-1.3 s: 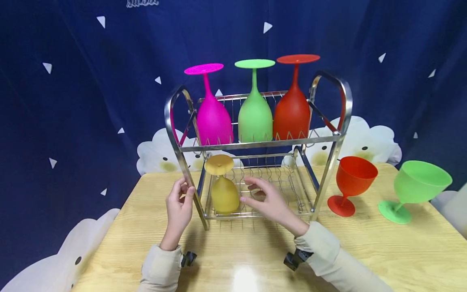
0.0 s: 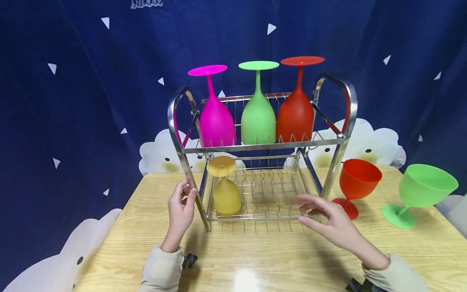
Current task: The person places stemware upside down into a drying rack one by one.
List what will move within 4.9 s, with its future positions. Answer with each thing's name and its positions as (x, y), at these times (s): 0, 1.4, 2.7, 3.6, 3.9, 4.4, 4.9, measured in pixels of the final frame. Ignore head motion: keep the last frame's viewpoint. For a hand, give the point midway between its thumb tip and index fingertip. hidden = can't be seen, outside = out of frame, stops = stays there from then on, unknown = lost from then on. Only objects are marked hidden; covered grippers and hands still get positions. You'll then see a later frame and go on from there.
red plastic goblet: (356, 184) (356, 184) (369, 186) (375, 201) (366, 206) (341, 210) (310, 215)
right hand: (300, 207) (371, 189) (375, 182) (381, 196) (372, 203) (346, 206) (314, 210)

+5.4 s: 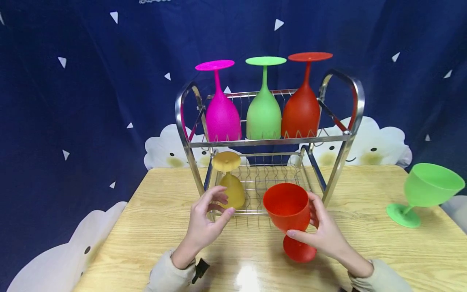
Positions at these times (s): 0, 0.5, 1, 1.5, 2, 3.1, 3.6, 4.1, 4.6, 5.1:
red plastic goblet: (290, 216) (285, 216) (287, 220) (283, 219) (273, 212) (279, 208) (282, 206) (285, 207) (289, 208) (288, 200)
left hand: (233, 198) (263, 200) (275, 213) (269, 211) (250, 205) (253, 208) (256, 208) (248, 207) (219, 201) (199, 182)
right hand: (295, 211) (284, 215) (281, 219) (295, 213) (329, 206) (291, 201) (289, 200) (291, 201) (294, 202) (291, 195)

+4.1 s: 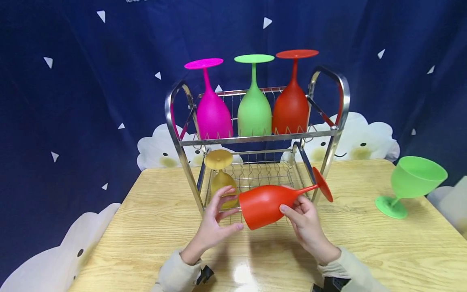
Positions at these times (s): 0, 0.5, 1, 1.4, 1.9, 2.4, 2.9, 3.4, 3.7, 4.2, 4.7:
red plastic goblet: (276, 203) (280, 203) (279, 196) (271, 185) (265, 178) (258, 178) (254, 178) stops
left hand: (240, 204) (211, 198) (192, 181) stops
right hand: (283, 197) (286, 198) (282, 191) (275, 180) (265, 175) (256, 175) (253, 174) (262, 175) (268, 180) (284, 189) (304, 198)

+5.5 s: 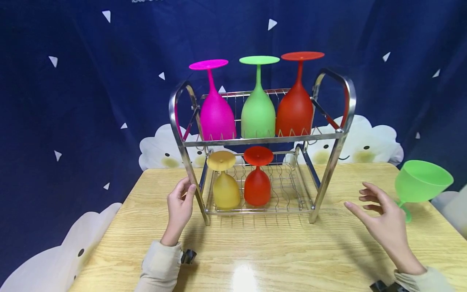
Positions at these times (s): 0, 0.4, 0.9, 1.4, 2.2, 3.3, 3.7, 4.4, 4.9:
green plastic goblet: (417, 187) (417, 187) (417, 187) (416, 185) (417, 186) (405, 195) (397, 200) (366, 210) (328, 216)
left hand: (197, 182) (197, 182) (197, 181) (197, 181) (197, 182) (197, 184) (197, 184) (197, 184) (211, 197)
right hand: (356, 193) (380, 190) (424, 183) (435, 180) (432, 179) (423, 185) (412, 190) (381, 197) (338, 204)

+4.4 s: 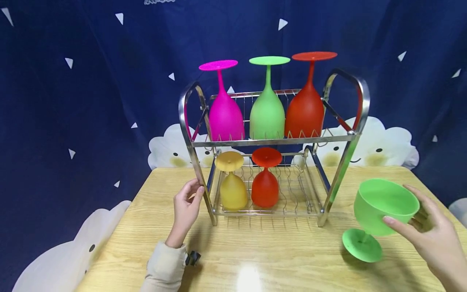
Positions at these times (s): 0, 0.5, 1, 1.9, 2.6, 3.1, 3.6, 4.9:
green plastic goblet: (379, 215) (338, 220) (311, 224) (288, 224) (279, 216) (281, 202) (292, 205) (315, 195)
left hand: (204, 183) (218, 198) (272, 207) (288, 219) (256, 207) (256, 200) (269, 208) (195, 181)
right hand: (395, 202) (349, 208) (315, 214) (283, 224) (331, 203) (319, 203) unknown

